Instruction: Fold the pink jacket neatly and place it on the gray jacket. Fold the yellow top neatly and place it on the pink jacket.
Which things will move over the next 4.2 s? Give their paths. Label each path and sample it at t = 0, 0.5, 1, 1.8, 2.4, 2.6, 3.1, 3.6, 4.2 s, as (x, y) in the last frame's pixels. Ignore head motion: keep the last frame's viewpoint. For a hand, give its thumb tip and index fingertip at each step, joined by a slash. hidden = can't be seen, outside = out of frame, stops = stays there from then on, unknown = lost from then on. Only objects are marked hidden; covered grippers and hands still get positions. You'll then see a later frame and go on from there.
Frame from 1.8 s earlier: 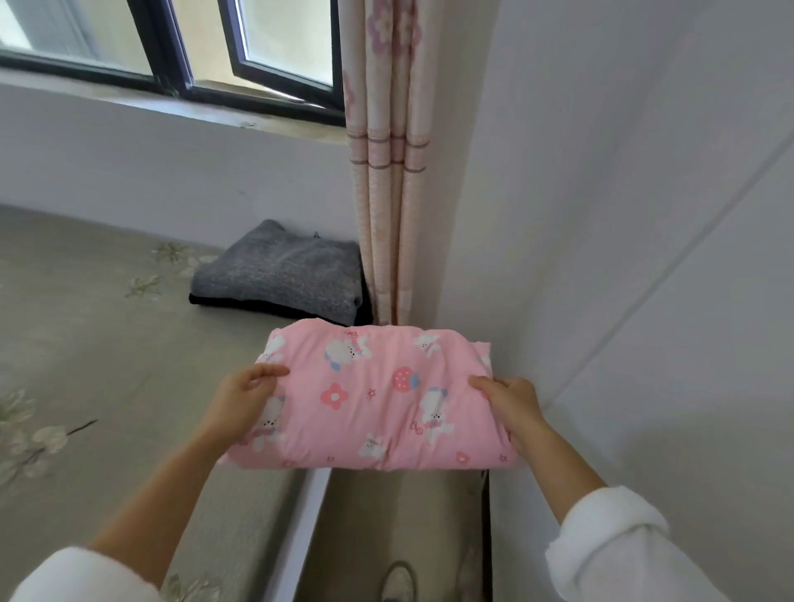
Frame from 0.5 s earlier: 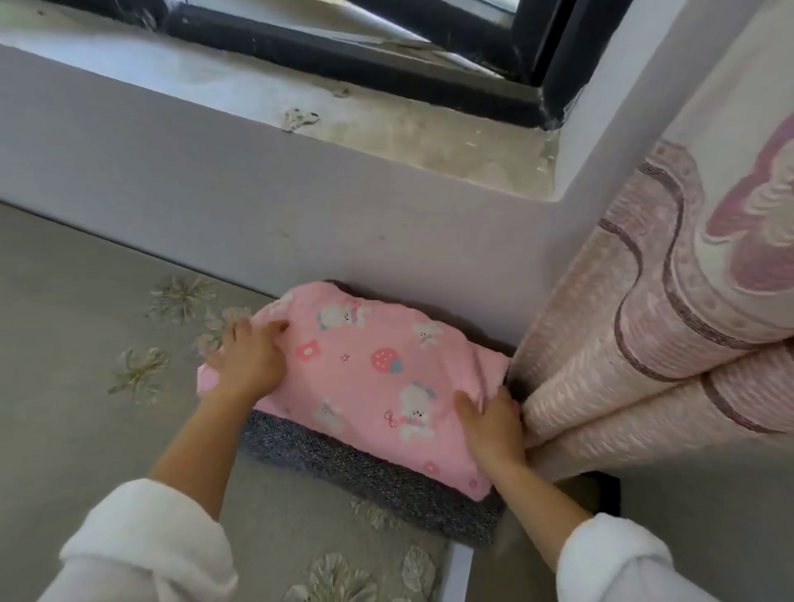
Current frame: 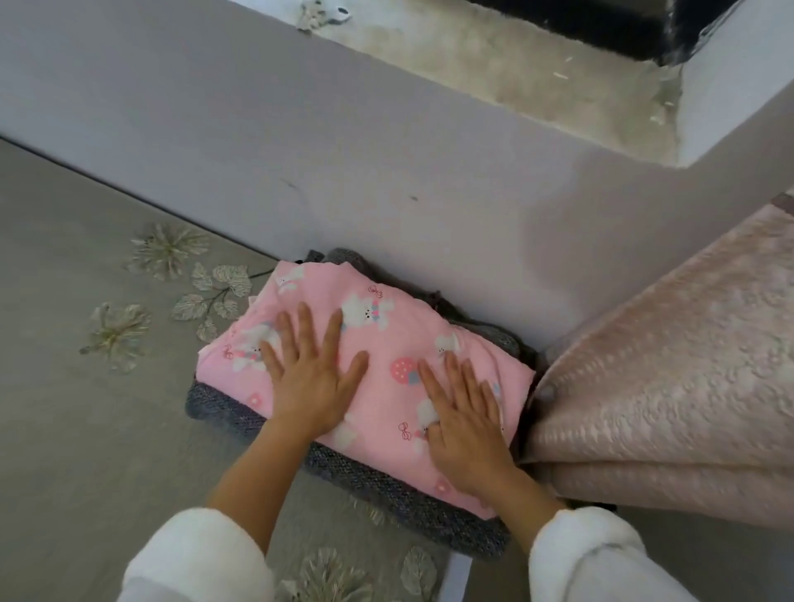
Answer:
pink patterned jacket: (372, 372) (389, 366) (389, 366) hidden hidden hidden hidden hidden hidden
left hand: (363, 355)/(333, 308) (346, 380)/(319, 337) outside unknown
right hand: (425, 425)/(423, 362) (439, 419)/(440, 355) outside unknown

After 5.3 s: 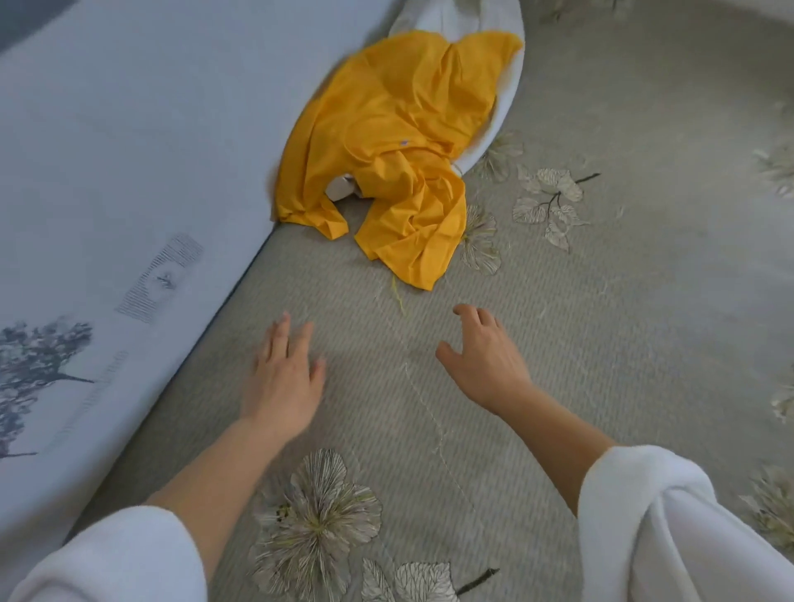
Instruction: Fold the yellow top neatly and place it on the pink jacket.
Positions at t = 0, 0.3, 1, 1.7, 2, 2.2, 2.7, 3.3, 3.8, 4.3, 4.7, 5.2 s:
yellow T-shirt: (391, 143) (391, 143) (421, 224) (543, 463) (538, 462) (521, 454) (681, 583) hidden hidden outside hidden outside
left hand: (319, 352)/(303, 315) (322, 297)/(310, 269) (319, 312)/(297, 269) outside outside outside outside unknown
right hand: (439, 338)/(458, 303) (405, 265)/(420, 237) (412, 307)/(410, 314) outside (671, 559)/(666, 537) (599, 490)/(600, 451) outside unknown

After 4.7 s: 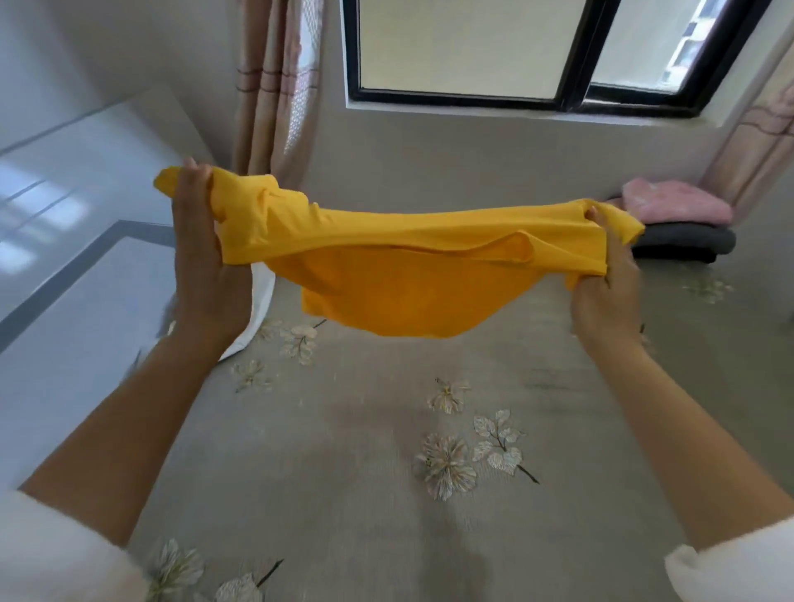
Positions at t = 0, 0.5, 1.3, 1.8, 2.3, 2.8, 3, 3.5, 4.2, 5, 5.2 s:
yellow T-shirt: (403, 261) (387, 432) (385, 479) (393, 490) (393, 492) (393, 485) (392, 484) (372, 488) (371, 487) (383, 494) (384, 493)
left hand: (240, 223)/(197, 177) (292, 520)/(281, 479) (450, 583)/(438, 539) outside/(503, 571) outside (328, 566)/(332, 547) (264, 561)/(248, 554) (220, 567)/(222, 565) (215, 538)/(223, 539) outside outside
right hand: (587, 253)/(588, 208) (507, 503)/(508, 466) (510, 518)/(513, 529) (562, 541)/(562, 543) (476, 541)/(473, 512) (394, 577)/(392, 537) (351, 586)/(350, 541) (347, 587)/(356, 538) (346, 589)/(349, 543) outside/(452, 575) outside/(452, 579)

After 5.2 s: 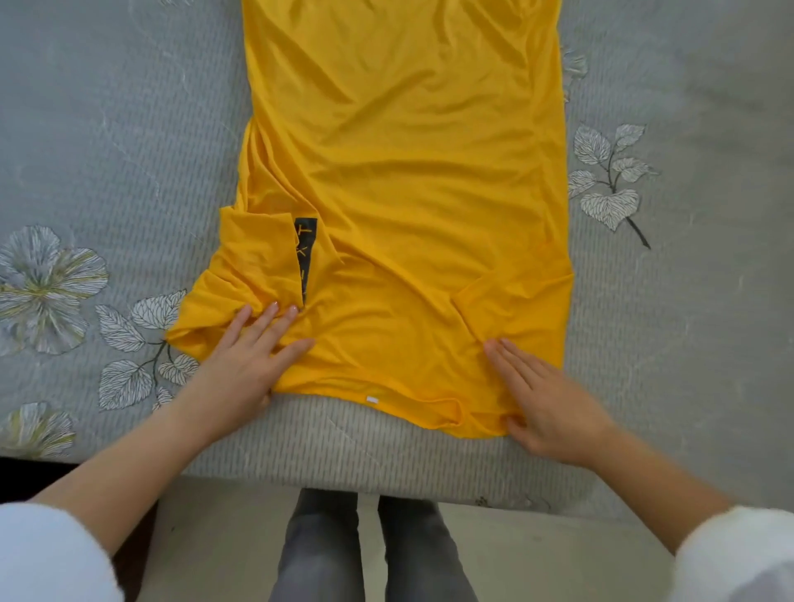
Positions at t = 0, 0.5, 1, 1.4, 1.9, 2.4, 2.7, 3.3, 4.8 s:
yellow T-shirt: (403, 217) (418, 235) (416, 261) (411, 203) (415, 208) (419, 192) (408, 215) (378, 279) (306, 262)
left hand: (257, 399)/(297, 345) (289, 360)/(282, 372) (286, 303)/(279, 277) (275, 72)/(259, 60) (265, 149)/(259, 168) (274, 231)/(254, 244) (222, 256)/(207, 264) (436, 269)/(432, 236) (279, 329)/(291, 297)
right hand: (500, 415)/(489, 345) (524, 405)/(510, 404) (555, 299)/(532, 298) (562, 55)/(554, 58) (532, 137)/(543, 149) (554, 249)/(563, 265) (543, 326)/(542, 321) (498, 243)/(487, 234) (358, 130)/(375, 100)

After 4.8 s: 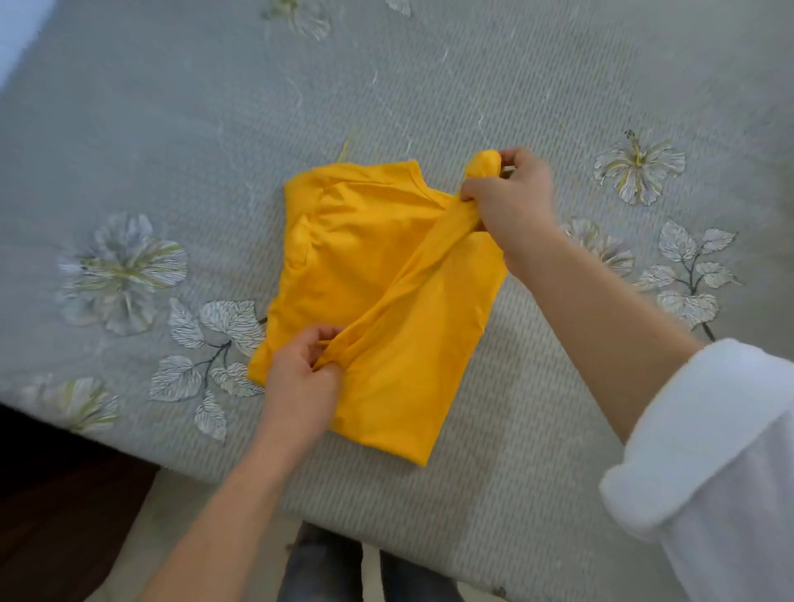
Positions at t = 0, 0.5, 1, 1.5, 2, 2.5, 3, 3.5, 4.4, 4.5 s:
yellow T-shirt: (378, 304) (351, 296) (353, 353) (326, 385) (315, 409) outside hidden hidden hidden hidden
left hand: (338, 365)/(358, 338) (262, 358)/(246, 347) (263, 383)/(258, 381) (288, 371)/(265, 338) (254, 382)/(241, 383) (519, 541)/(534, 576) unknown
right hand: (457, 189)/(478, 164) (448, 282)/(468, 285) (392, 445)/(411, 464) (324, 319)/(275, 267) (393, 327)/(389, 322) outside unknown

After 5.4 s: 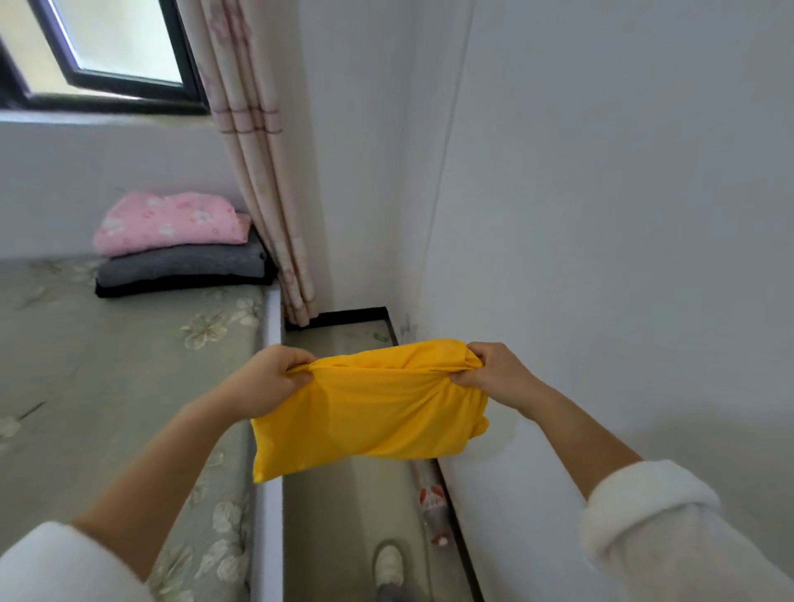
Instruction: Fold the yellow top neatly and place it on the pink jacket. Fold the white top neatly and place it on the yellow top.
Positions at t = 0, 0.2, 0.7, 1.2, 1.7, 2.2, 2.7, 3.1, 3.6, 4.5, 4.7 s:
yellow T-shirt: (370, 407) (353, 318) (278, 206) (190, 159) (148, 165) (157, 189) (153, 186) (155, 190) (162, 195) (162, 195) hidden
left hand: (310, 373)/(324, 374) (291, 305)/(302, 306) (218, 199)/(226, 197) (142, 165)/(150, 162) (109, 151)/(119, 161) (141, 197)/(136, 196) (97, 204)/(101, 215) (115, 213)/(110, 208) (138, 227)/(127, 232) (63, 445)/(42, 465) outside
right hand: (452, 377)/(449, 366) (410, 301)/(406, 291) (317, 192)/(315, 187) (228, 164)/(222, 152) (191, 170)/(188, 169) (172, 203)/(175, 190) (196, 207)/(183, 205) (190, 209)/(187, 211) (201, 215)/(195, 214) (115, 396)/(81, 401) outside

